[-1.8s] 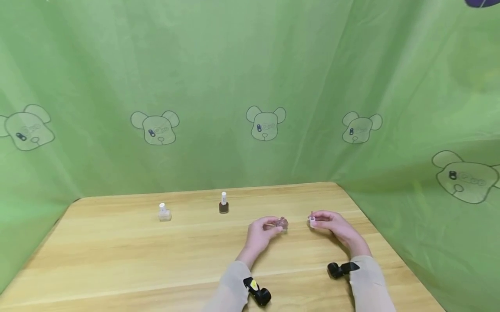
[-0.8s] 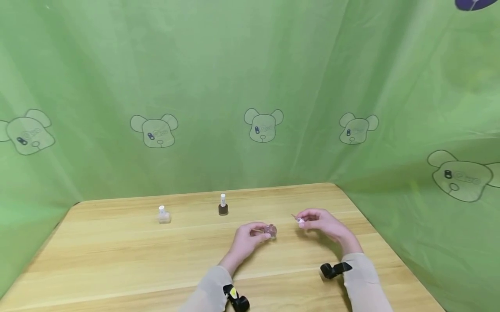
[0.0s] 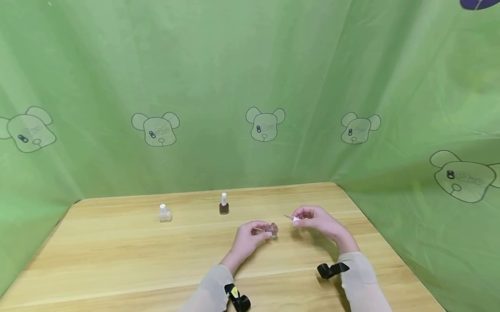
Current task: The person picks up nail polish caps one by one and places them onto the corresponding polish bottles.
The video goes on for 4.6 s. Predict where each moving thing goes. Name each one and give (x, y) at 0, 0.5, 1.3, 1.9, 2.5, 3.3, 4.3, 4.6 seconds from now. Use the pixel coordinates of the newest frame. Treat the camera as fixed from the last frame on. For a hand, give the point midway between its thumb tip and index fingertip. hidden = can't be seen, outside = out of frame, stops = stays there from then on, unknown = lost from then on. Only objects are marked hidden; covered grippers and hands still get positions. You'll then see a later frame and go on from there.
white nail polish brush cap: (295, 220) (296, 219) (292, 222) (289, 224) (285, 224) (280, 227) (274, 219) (275, 220)
right hand: (305, 220) (303, 219) (299, 223) (297, 225) (293, 226) (289, 229) (286, 214) (287, 217)

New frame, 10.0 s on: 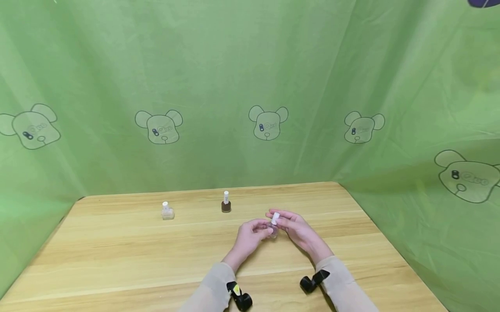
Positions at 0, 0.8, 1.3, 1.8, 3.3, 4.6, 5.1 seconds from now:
mauve nail polish bottle: (273, 231) (274, 232) (273, 231) (273, 232) (267, 223) (271, 207) (270, 206)
white nail polish brush cap: (275, 218) (277, 220) (276, 219) (276, 219) (270, 215) (273, 200) (272, 199)
left hand: (284, 226) (285, 227) (284, 227) (284, 226) (279, 221) (282, 205) (282, 205)
right hand: (285, 214) (289, 220) (285, 216) (286, 218) (299, 208) (340, 201) (339, 201)

